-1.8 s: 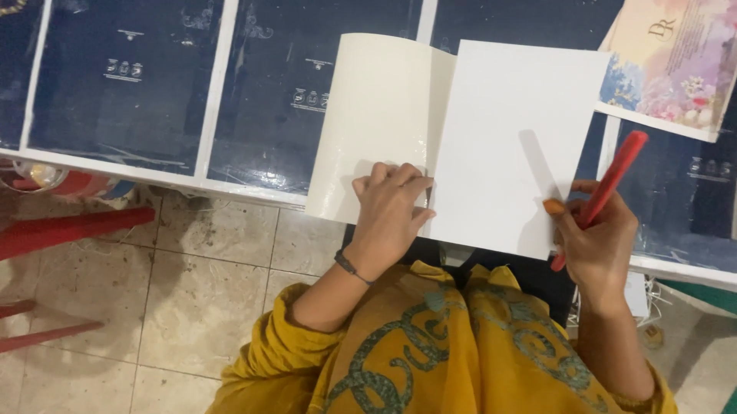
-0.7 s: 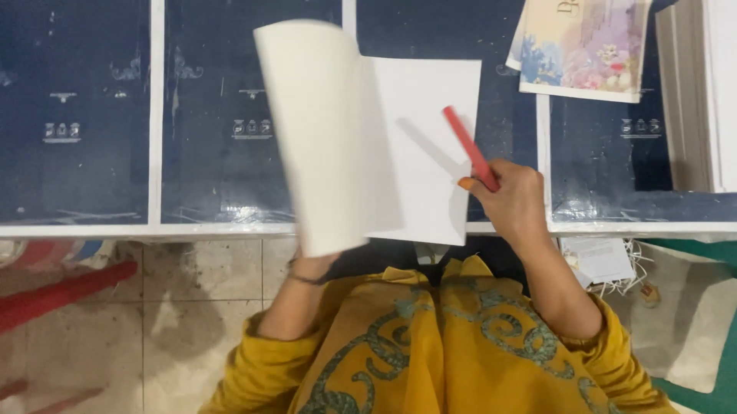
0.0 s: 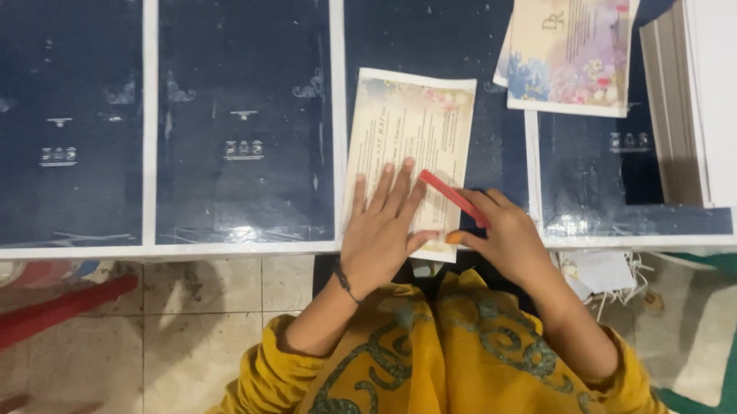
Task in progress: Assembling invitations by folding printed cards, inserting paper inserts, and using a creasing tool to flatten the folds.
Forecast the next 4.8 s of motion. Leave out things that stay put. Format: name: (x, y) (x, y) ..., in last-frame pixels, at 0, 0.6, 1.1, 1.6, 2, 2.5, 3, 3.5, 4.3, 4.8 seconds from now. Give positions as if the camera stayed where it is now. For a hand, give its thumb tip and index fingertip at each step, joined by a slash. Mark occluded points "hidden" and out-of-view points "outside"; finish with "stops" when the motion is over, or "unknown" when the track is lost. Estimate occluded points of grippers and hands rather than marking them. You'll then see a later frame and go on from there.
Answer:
red creasing tool: (463, 205) (342, 155) (445, 113) (502, 149) (479, 211) (498, 205) (663, 41) (493, 125) (509, 174) (521, 199)
floral printed invitation card: (409, 161) (413, 154) (410, 160) (398, 189) (406, 179) (420, 180) (549, 27) stops
floral printed invitation card: hidden hidden (145, 5) (145, 5) (145, 5) (145, 5) (145, 5) outside (329, 35) (377, 87)
left hand: (438, 233)/(424, 177) (456, 284)/(471, 256) (401, 219)/(382, 160) (434, 297)/(450, 215) (445, 252)/(455, 197) (407, 161)/(371, 105) (317, 101)/(320, 79) (241, 21)/(220, 6) (271, 96)/(255, 95) (325, 144)/(312, 148)
right hand: (450, 236)/(455, 193) (443, 158)/(408, 148) (460, 135)/(449, 117) (507, 169)/(502, 156) (473, 225)/(459, 223) (467, 216)/(478, 208) (624, 74)/(629, 76) (494, 125)/(488, 94) (467, 178)/(452, 164) (488, 195)/(469, 187)

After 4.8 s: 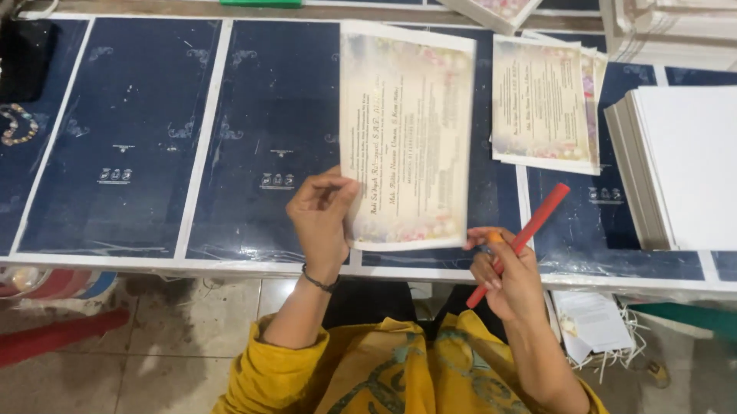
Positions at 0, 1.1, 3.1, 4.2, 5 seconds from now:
red creasing tool: (521, 241) (502, 267) hidden (506, 229) (490, 221)
floral printed invitation card: (407, 136) (417, 224) (388, 223) (337, 211) (337, 211)
left hand: (357, 181)/(344, 184) (466, 288)/(448, 281) (379, 263)/(383, 242) (385, 276)/(382, 255) (365, 329)/(381, 315)
right hand: (491, 236)/(474, 229) (472, 263)/(464, 258) unknown

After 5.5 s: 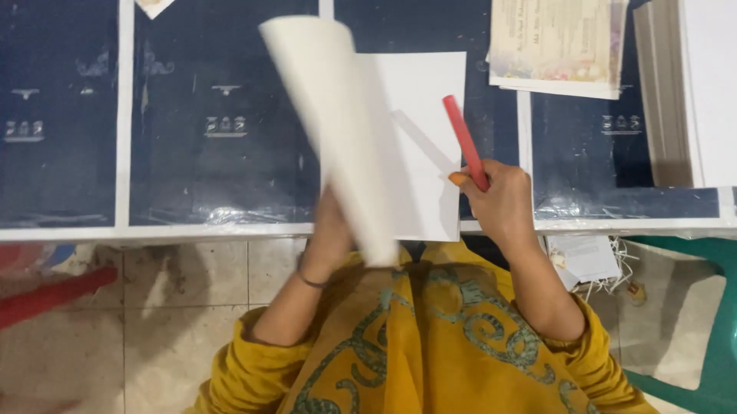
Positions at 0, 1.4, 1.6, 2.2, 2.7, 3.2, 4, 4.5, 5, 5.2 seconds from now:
red creasing tool: (468, 147) (328, 141) (376, 126) (538, 76) (544, 128) (512, 152) (502, 169) (486, 190) (494, 198) (500, 198)
floral printed invitation card: (334, 138) (401, 157) (400, 149) (459, 105) (554, 8) stops
floral printed invitation card: hidden outside outside outside outside outside (404, 102) (406, 135) (417, 135) (409, 135)
left hand: (373, 193)/(380, 170) (412, 267)/(429, 250) (375, 251)/(346, 190) (375, 209)/(348, 143) (250, 1)/outside outside (335, 143)/(330, 152) (442, 203)/(430, 199) (449, 216)/(440, 200) (454, 227)/(444, 200)
right hand: (457, 178)/(466, 177) (372, 139)/(381, 139) (393, 172)/(402, 180) (497, 126)/(510, 116) (534, 150)/(558, 139) (513, 162)/(528, 157) (464, 179)/(455, 161) (447, 196)/(446, 183) (460, 190)/(457, 190) (470, 187)/(464, 190)

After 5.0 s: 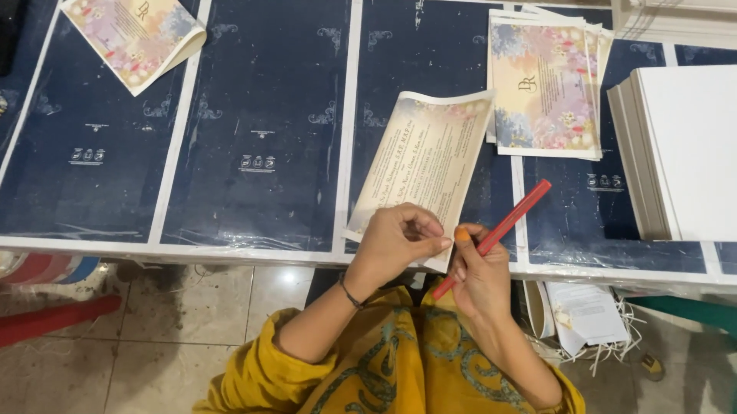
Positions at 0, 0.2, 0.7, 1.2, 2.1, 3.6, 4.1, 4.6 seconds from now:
red creasing tool: (493, 238) (498, 238) (512, 244) (510, 239) (495, 210) outside (620, 219) (518, 197)
floral printed invitation card: (424, 173) (417, 172) (388, 180) (387, 180) (397, 192) (373, 185) (356, 188) (317, 184)
white paper insert: hidden hidden hidden hidden hidden (723, 147) (535, 165) (436, 181)
left hand: (450, 248)/(442, 234) (455, 258)/(446, 234) (452, 253)/(440, 219) (451, 253)/(439, 219) (443, 248)/(441, 242) (292, 230)/(283, 229) (388, 250)/(385, 215) (377, 247)/(369, 228)
right hand: (461, 229)/(459, 230) (470, 227)/(466, 229) (466, 253)/(464, 239) (461, 248)/(462, 237) (470, 245)/(475, 217) outside (584, 210)/(599, 195) (473, 216)/(487, 202)

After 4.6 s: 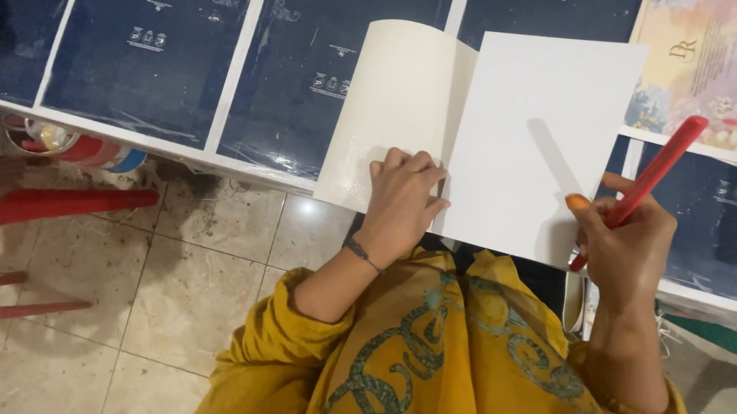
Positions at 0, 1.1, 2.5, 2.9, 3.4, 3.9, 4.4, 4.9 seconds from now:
red creasing tool: (643, 187) (573, 166) (421, 156) (440, 183) (626, 138) outside (614, 120) (537, 172)
floral printed invitation card: (397, 121) (400, 120) (509, 148) (520, 141) (532, 153) (701, 66) (710, 63) (710, 63)
white paper insert: (539, 147) (513, 152) hidden hidden hidden hidden hidden hidden
floral printed invitation card: outside outside outside outside outside outside outside (428, 139)
left hand: (447, 206)/(444, 184) (355, 242)/(352, 198) (497, 283)/(531, 262) (458, 249)/(456, 217) (467, 229)/(465, 180) outside (321, 58)/(321, 56) (504, 171)/(501, 155)
right hand: (573, 197)/(596, 184) (546, 203)/(572, 199) (454, 148)/(464, 156) (467, 171)/(486, 196) (572, 168)/(587, 166) (665, 150)/(685, 134) (566, 158)/(576, 146) (501, 192)/(514, 169)

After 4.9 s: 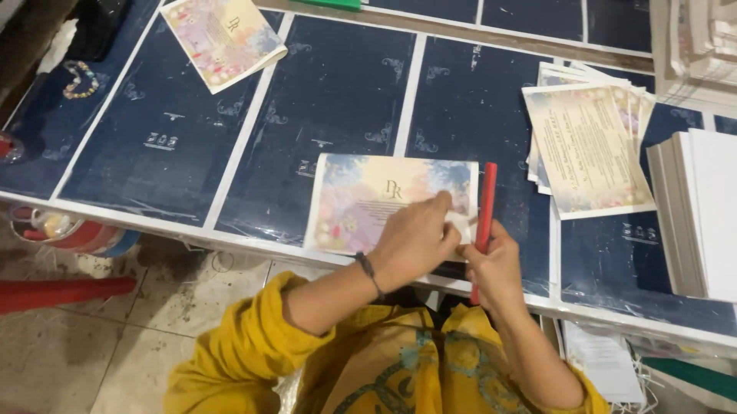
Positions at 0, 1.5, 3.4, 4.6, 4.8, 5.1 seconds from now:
red creasing tool: (484, 228) outside hidden (527, 221) (515, 226) (507, 225)
floral printed invitation card: (391, 207) (406, 214) (406, 214) (359, 198) (361, 197) (353, 200)
white paper insert: hidden outside (588, 238) (465, 217) (458, 217) (453, 220)
left hand: (453, 227)/(450, 215) (310, 181)/(305, 171) (427, 249)/(425, 226) (393, 265)/(398, 241) (397, 273)/(407, 253) (325, 300)/(329, 275)
right hand: (458, 246)/(466, 227) outside (608, 240)/(629, 227) (488, 256)/(514, 248) (486, 257)/(509, 248) (484, 259)/(507, 251)

